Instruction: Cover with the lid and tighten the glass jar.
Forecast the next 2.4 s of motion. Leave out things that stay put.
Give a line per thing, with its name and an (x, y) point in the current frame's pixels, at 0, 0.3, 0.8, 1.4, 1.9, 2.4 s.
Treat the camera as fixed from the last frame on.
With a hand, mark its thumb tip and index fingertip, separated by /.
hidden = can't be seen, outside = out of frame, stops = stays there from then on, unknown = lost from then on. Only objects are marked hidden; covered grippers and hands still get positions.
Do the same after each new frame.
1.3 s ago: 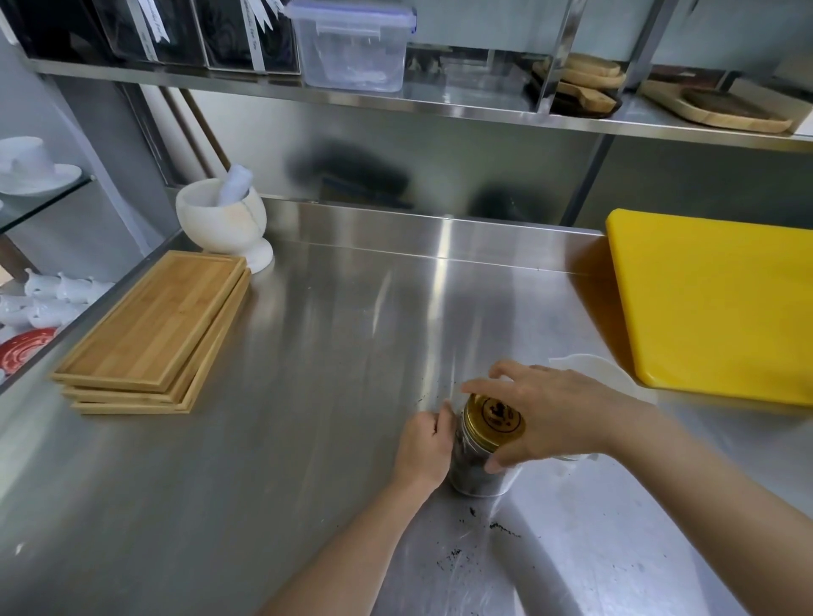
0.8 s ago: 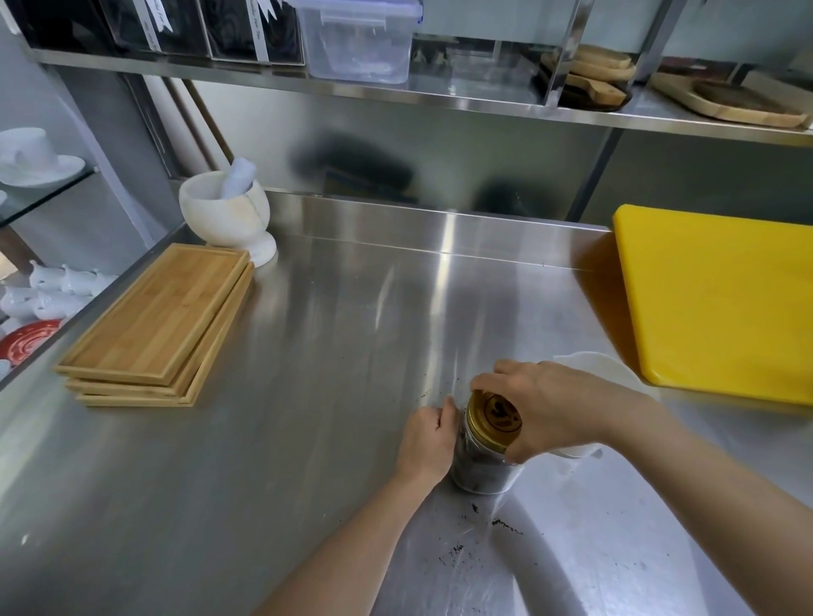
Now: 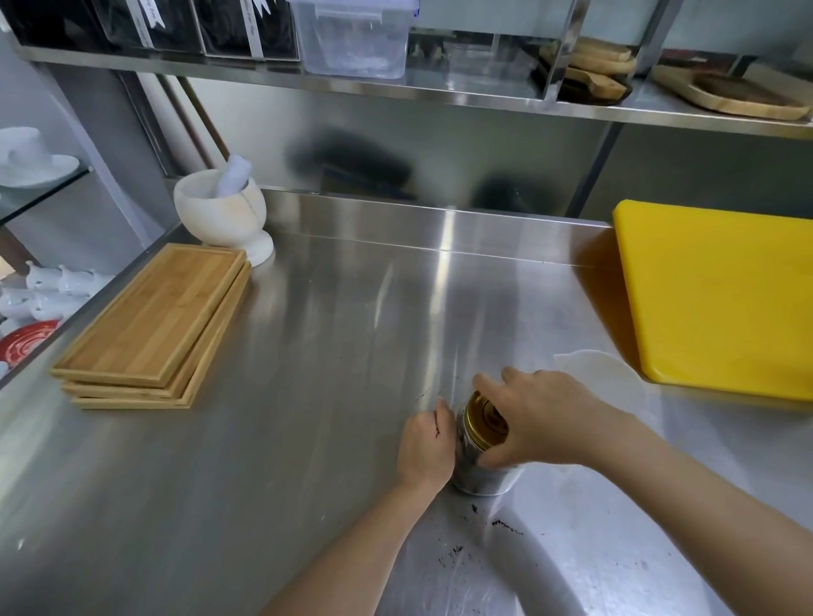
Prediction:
right hand: (472, 450)/(479, 387) (458, 440)/(485, 384) (468, 430)/(509, 392) (480, 462)/(465, 404) (461, 442)/(472, 404) (456, 432)/(476, 405)

